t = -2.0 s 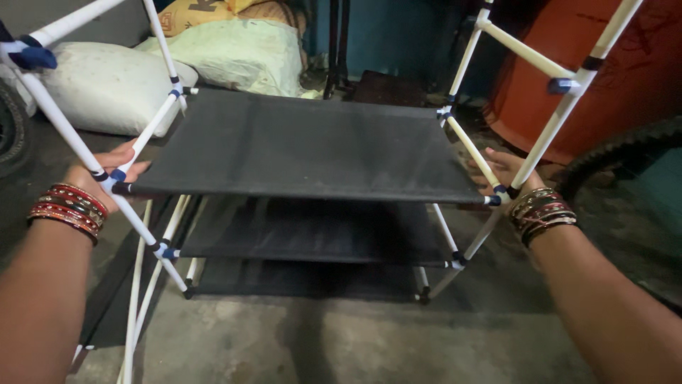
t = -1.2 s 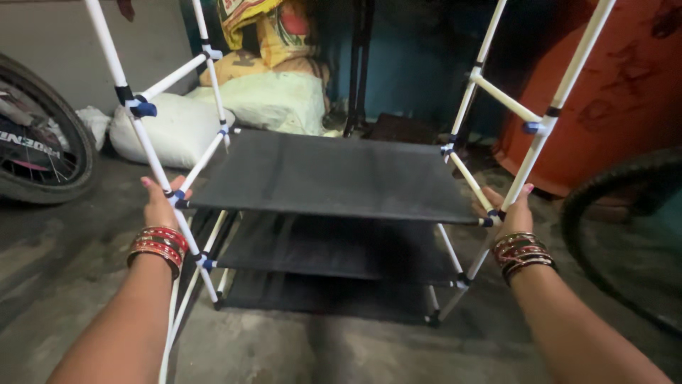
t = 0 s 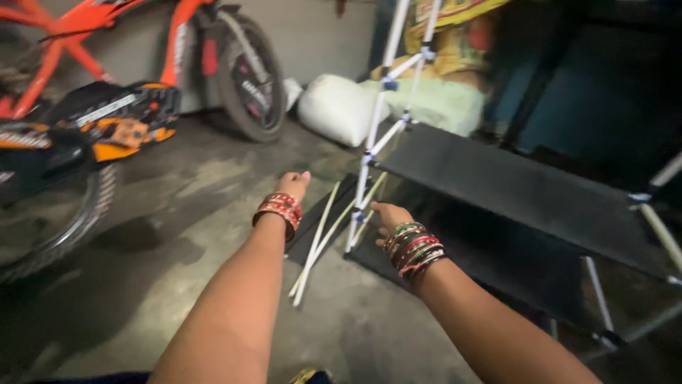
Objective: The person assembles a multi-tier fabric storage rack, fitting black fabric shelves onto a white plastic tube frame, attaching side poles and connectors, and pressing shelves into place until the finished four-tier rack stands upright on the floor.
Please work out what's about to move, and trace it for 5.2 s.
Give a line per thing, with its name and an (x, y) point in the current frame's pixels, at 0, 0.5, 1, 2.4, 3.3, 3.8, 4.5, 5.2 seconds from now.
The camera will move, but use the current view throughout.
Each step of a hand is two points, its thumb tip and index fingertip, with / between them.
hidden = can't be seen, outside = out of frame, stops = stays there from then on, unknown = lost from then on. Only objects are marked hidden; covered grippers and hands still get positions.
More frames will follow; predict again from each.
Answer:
black fabric shelf panel: (323, 219) (323, 219) (325, 216) (283, 193) (227, 180) (242, 185) (494, 180) (529, 181)
white plastic rod: (317, 243) (317, 243) (317, 243) (320, 215) (298, 257) stops
left hand: (308, 173)/(303, 178) (284, 205)/(273, 204) (301, 245)/(289, 232) (251, 261)/(242, 241) (129, 231)/(133, 209) (83, 219)/(105, 173) (356, 170)/(366, 150) (416, 151)/(420, 131)
right hand: (375, 205)/(379, 211) (325, 222)/(325, 224) (312, 269)/(313, 253) (311, 271)/(322, 261) (323, 195)/(337, 174) (393, 138)/(406, 132) outside outside

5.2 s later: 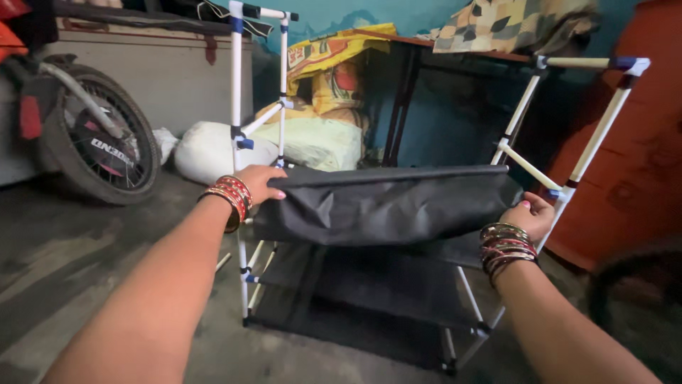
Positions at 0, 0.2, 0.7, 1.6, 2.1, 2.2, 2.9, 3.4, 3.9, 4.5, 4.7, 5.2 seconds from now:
black fabric shelf panel: (389, 206) (392, 190) (410, 180) (387, 203) (388, 197) (388, 196) (386, 209) (383, 211) (375, 209) (355, 186) (353, 186) (366, 184)
white tube rack frame with shelves: (384, 254) (384, 254) (384, 254) (384, 254) (384, 254) (384, 254) (384, 254) (384, 254) (384, 254) (351, 232) (344, 226) (331, 228)
left hand: (283, 197)/(284, 177) (292, 183)/(290, 167) (309, 172)/(303, 156) (292, 191)/(291, 176) (283, 168)/(279, 159) (266, 160)/(266, 158) (256, 170)/(261, 169) (259, 160)/(262, 159) (282, 135)/(286, 135) (274, 122)/(262, 110) (284, 115)/(275, 99) (287, 113)/(286, 103)
right hand: (528, 200)/(529, 196) (505, 203)/(519, 198) (505, 213)/(503, 236) (522, 163)/(512, 159) (517, 171)/(517, 174) (521, 175)/(523, 200) (519, 176)/(503, 180) (512, 178)/(505, 186) (379, 169)/(388, 156) (370, 146)/(375, 150) (367, 147)/(372, 150) (374, 138)/(378, 138)

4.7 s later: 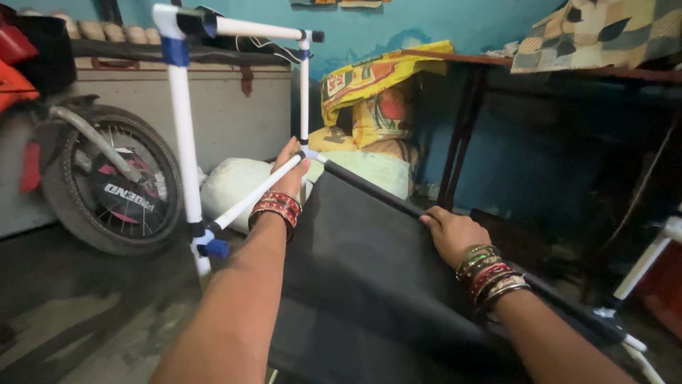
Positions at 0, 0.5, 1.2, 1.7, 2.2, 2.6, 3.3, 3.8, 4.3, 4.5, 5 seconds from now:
black fabric shelf panel: (400, 267) (420, 263) (429, 259) (438, 258) (424, 259) (406, 248) (403, 249) (406, 250) (442, 256) stops
white tube rack frame with shelves: (384, 347) (362, 346) (347, 349) (409, 358) (451, 373) (404, 360) (396, 365) (393, 369) (442, 373) (442, 373) (436, 368)
left hand: (308, 160)/(298, 139) (312, 159)/(312, 144) (314, 160)/(314, 152) (305, 186)/(299, 185) (506, 205)/(514, 194) (628, 251)/(621, 250) (617, 221)/(617, 221) (619, 218)/(625, 222) (346, 185)/(338, 172) (303, 185)/(265, 169) (305, 158)/(299, 141)
right hand: (423, 215)/(430, 215) (434, 201)/(440, 197) (433, 190)/(440, 188) (471, 184)/(485, 167) (676, 235)/outside outside outside (681, 242)/outside (604, 264)/(637, 248) (621, 252)/(666, 249) outside/(661, 216)

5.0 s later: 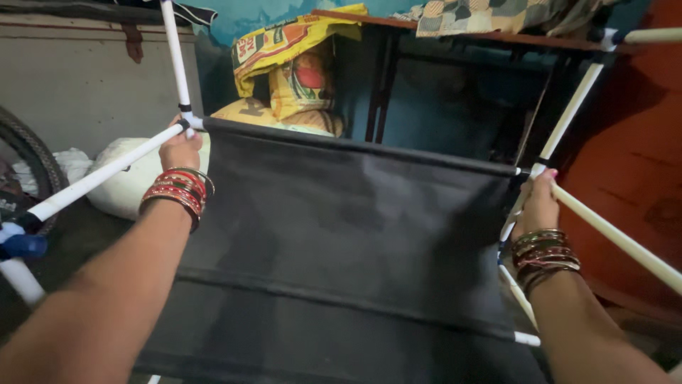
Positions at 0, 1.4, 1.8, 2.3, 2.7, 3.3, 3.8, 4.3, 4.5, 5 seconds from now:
black fabric shelf panel: (352, 224) (351, 221) (344, 223) (356, 218) (363, 226) (350, 258) (346, 249) (348, 244) (347, 241) (352, 238)
white tube rack frame with shelves: (341, 336) (336, 360) (336, 360) (336, 360) (336, 360) (336, 360) (336, 360) (319, 354) (313, 358) (319, 351)
left hand: (199, 133)/(189, 114) (150, 244)/(138, 239) (116, 223)/(131, 224) (134, 246)/(124, 227) (115, 238)/(128, 231) (122, 231)/(129, 227) (7, 296)/outside (40, 243)/(51, 225) (38, 242)/(51, 224) (61, 227)/(70, 211)
right hand: (553, 167)/(532, 170) (576, 296)/(564, 273) (605, 290)/(578, 269) (546, 338)/(563, 329) (551, 360)/(570, 323) (312, 321)/(307, 269) (345, 281)/(316, 254) (343, 275)/(312, 253) (343, 271)/(311, 249) (334, 274)/(309, 252)

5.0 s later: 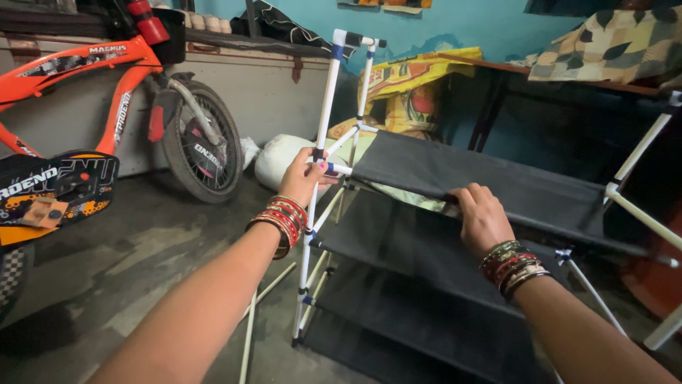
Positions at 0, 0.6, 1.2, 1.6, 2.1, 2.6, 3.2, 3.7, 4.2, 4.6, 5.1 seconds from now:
black fabric shelf panel: (485, 185) (482, 185) (477, 184) (482, 181) (451, 180) (465, 180) (468, 179) (468, 177) stops
white tube rack frame with shelves: (442, 258) (440, 255) (456, 262) (456, 262) (468, 261) (467, 262) (468, 260) (459, 258) (455, 259) (450, 258) (445, 257)
left hand: (324, 164)/(325, 157) (324, 167)/(326, 159) (328, 185)/(307, 168) (527, 262)/(543, 247) (630, 278)/(632, 280) (676, 259)/outside (676, 261)/outside (681, 253)/outside (680, 260)/outside (672, 258)/outside (681, 262)/outside
right hand: (467, 207)/(454, 193) (462, 203)/(446, 189) (508, 234)/(512, 202) outside outside outside outside outside outside outside outside

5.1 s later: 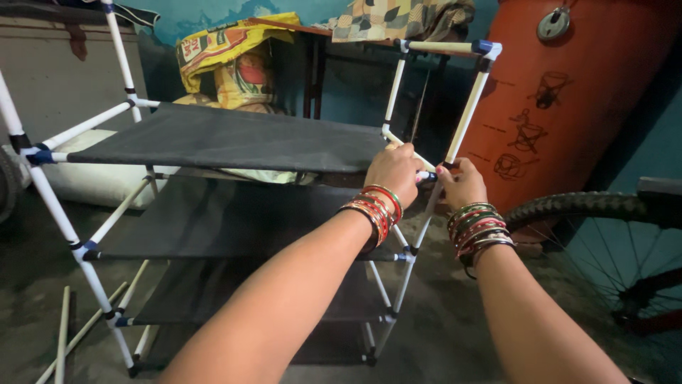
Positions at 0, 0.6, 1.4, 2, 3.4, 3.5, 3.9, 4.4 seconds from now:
black fabric shelf panel: (250, 140) (248, 137) (278, 142) stops
white tube rack frame with shelves: (254, 224) (253, 222) (281, 226) (278, 219) (276, 220) (277, 220) (285, 220) (291, 219)
left hand: (416, 176)/(420, 172) (415, 176)/(421, 173) (257, 148)/(248, 152) outside/(26, 109) outside/(52, 121) outside/(25, 120) (19, 124)/(74, 143) (9, 152)/(10, 167)
right hand: (438, 168)/(446, 165) (437, 168)/(448, 168) (441, 164)/(445, 162) (488, 143)/(454, 132) (494, 152)/(442, 157) (496, 145)/(445, 157) (483, 156)/(442, 164) (349, 211)/(366, 222)

